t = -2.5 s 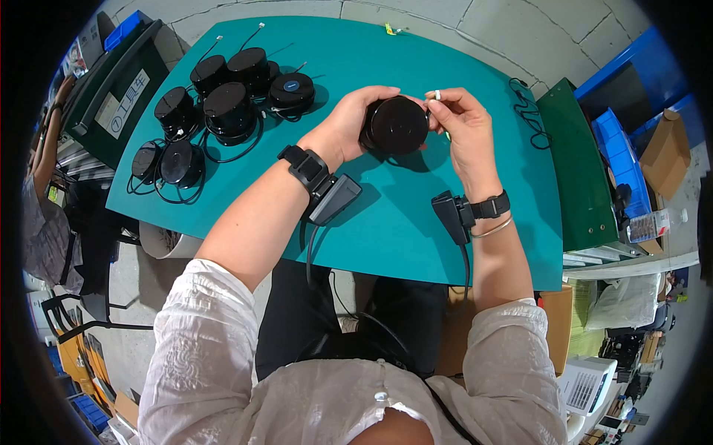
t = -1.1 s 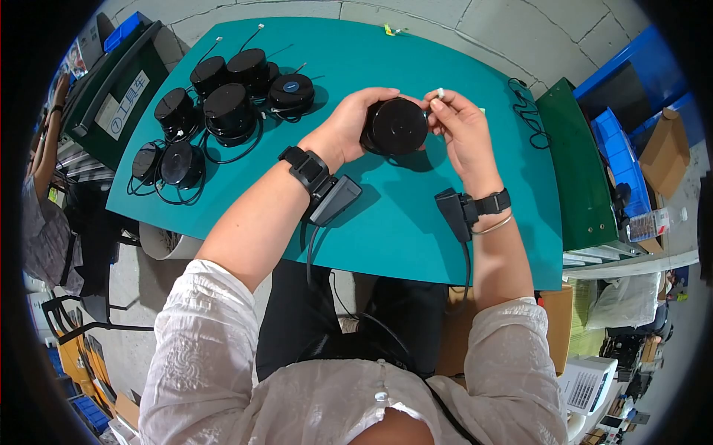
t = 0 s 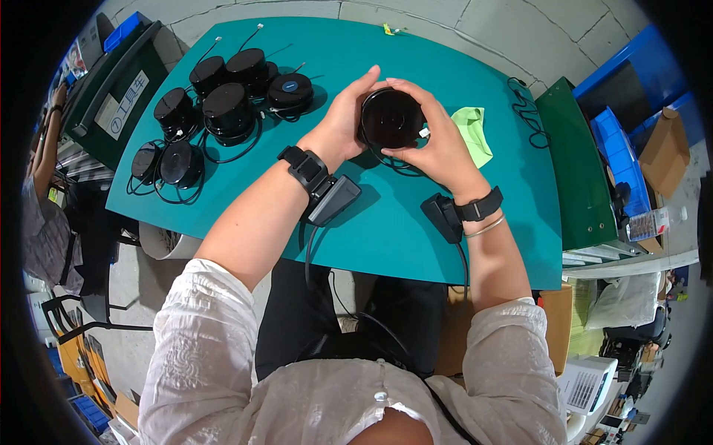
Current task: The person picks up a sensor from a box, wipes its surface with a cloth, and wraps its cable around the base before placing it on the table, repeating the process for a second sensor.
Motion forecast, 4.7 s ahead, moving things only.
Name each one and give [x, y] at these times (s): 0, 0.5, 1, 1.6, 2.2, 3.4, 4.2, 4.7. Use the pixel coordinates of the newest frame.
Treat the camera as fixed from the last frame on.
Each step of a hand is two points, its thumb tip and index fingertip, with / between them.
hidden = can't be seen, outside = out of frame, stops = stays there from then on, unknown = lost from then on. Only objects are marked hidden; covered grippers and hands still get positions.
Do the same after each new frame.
black round sensor with cable: [391, 120] [389, 119] [391, 131] [415, 114] [412, 116] [581, 148] [521, 328] [511, 305]
left hand: [375, 70]/[406, 88] [374, 68]/[408, 83] [377, 75]/[403, 106] [420, 107]/[423, 122] [416, 108]/[414, 114] [405, 110]/[407, 125] [397, 109]/[398, 112] [389, 105]/[384, 105]
right hand: [386, 152]/[397, 88] [387, 149]/[397, 86] [385, 162]/[392, 93] [397, 130]/[422, 99] [394, 136]/[422, 96] [600, 149]/[585, 137] [519, 325]/[514, 334] [507, 302]/[515, 312]

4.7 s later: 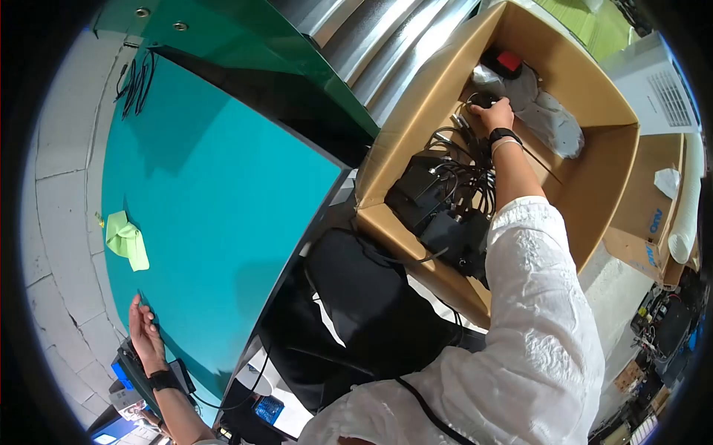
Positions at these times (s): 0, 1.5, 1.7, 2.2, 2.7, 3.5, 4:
black round sensor with blue label: [146, 333] [146, 333] [146, 333] [137, 337] [124, 342] [137, 330] [139, 328]
left hand: [132, 308]/[136, 296] [130, 326]/[134, 322] [120, 376]/[121, 377] [120, 374]/[119, 371] [118, 342]/[122, 331] [118, 344]/[115, 322] [119, 340]/[121, 323]
right hand: [472, 110]/[498, 104] [108, 360]/[101, 349] [137, 315]/[123, 301] [154, 340]/[145, 333] [142, 359]/[109, 344] [121, 327]/[93, 306] [125, 231]/[129, 215]

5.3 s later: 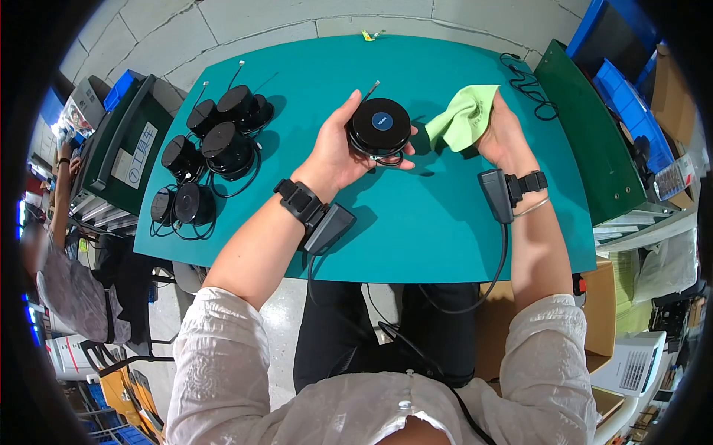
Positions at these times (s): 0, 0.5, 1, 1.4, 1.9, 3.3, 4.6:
black round sensor with blue label: [380, 127] [380, 127] [380, 127] [379, 127] [357, 113] [378, 109] [394, 135]
light green cloth: [463, 117] [451, 113] [479, 86] [478, 127] [389, 110] [448, 110] [403, 108]
left hand: [356, 91]/[404, 111] [357, 91]/[405, 111] [357, 92]/[405, 111] [355, 90]/[404, 111] [343, 90]/[385, 93] [345, 87]/[394, 92] [372, 99]/[413, 107]
right hand: [491, 90]/[465, 92] [474, 87]/[458, 88] [505, 82]/[487, 83] [495, 90]/[487, 100] [400, 149]/[388, 137] [468, 88]/[450, 87] [411, 127]/[396, 113]

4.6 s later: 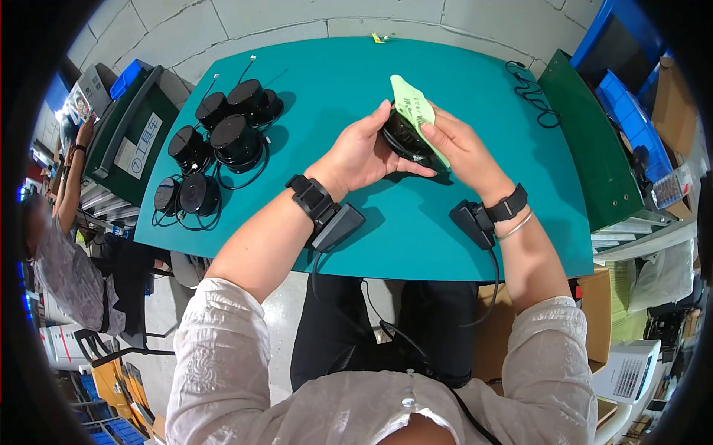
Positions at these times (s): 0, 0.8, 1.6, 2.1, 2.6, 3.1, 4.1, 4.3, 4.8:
black round sensor with blue label: [404, 135] [380, 101] [392, 143] [405, 138] [398, 123] [373, 111] [403, 137] [400, 128] [386, 112]
light green cloth: [414, 109] [468, 113] [401, 117] [420, 112] [434, 118] [415, 127] [417, 117] [422, 114] [461, 128]
left hand: [384, 99]/[423, 108] [348, 81]/[395, 84] [381, 106]/[417, 111] [382, 96]/[426, 114] [370, 90]/[414, 100] [351, 91]/[384, 94] [387, 102]/[422, 115] [379, 95]/[415, 105] [358, 85]/[407, 96]
right hand: [422, 128]/[408, 114] [496, 93]/[480, 90] [414, 144]/[396, 126] [429, 119]/[414, 106] [442, 109]/[446, 128] [425, 127]/[416, 123] [425, 121]/[415, 118] [430, 118]/[426, 123] [486, 101]/[490, 110]

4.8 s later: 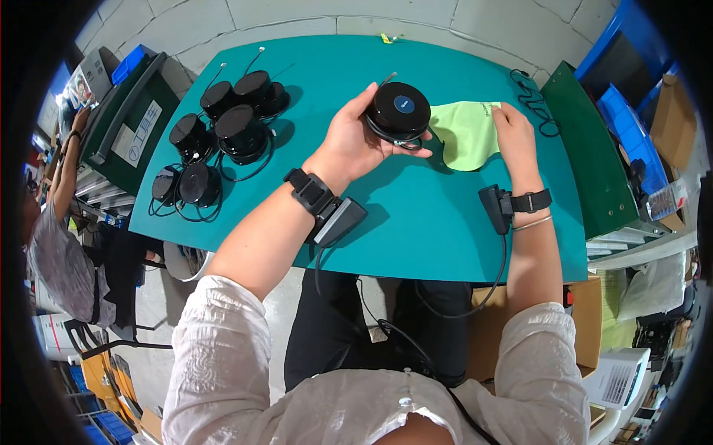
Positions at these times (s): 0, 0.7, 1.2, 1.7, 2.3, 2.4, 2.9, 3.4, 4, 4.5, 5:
black round sensor with blue label: [398, 112] [410, 122] [409, 124] [411, 124] [415, 128] [414, 127] [422, 115] [419, 119] [428, 109] [422, 113] [418, 116]
light green cloth: [467, 132] [451, 142] [462, 132] [466, 145] stops
left hand: [372, 83]/[419, 98] [380, 89]/[424, 103] [384, 91]/[425, 112] [386, 91]/[423, 106] [389, 91]/[426, 102] [391, 90]/[428, 102] [399, 95]/[427, 105] [397, 96]/[425, 109] [405, 103]/[426, 103] [391, 97]/[419, 101] [391, 92]/[417, 99]
right hand: [494, 108]/[496, 116] [439, 134]/[434, 92] [456, 120]/[462, 123] [418, 162]/[425, 94] [416, 165]/[425, 101] [416, 163]/[426, 101] [423, 144]/[441, 95] [420, 152]/[437, 98] [428, 137]/[451, 94] [426, 136]/[441, 95] [421, 143]/[436, 94]

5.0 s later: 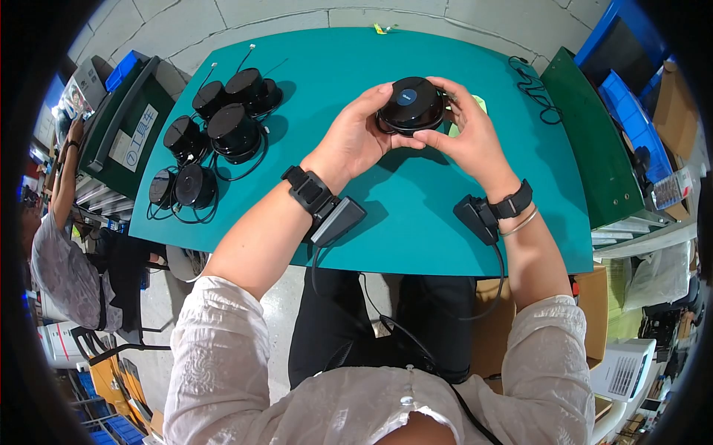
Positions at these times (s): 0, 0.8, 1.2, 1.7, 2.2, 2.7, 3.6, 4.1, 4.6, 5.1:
black round sensor with blue label: [412, 106] [424, 124] [421, 121] [420, 121] [413, 111] [410, 110] [422, 126] [419, 122] [415, 112] [421, 107]
left hand: [383, 82]/[411, 88] [400, 93]/[426, 96] [395, 93]/[423, 96] [394, 92]/[422, 95] [385, 88]/[414, 89] [383, 89]/[409, 88] [400, 99]/[424, 100] [395, 95]/[422, 99] [389, 90]/[415, 89] [406, 101]/[410, 84]
right hand: [416, 134]/[430, 82] [462, 94]/[450, 96] [463, 91]/[452, 84] [464, 90]/[451, 85] [448, 101]/[439, 92] [444, 106]/[436, 92] [461, 91]/[445, 88] [457, 92]/[440, 91] [442, 102]/[434, 87] [429, 112]/[431, 84]

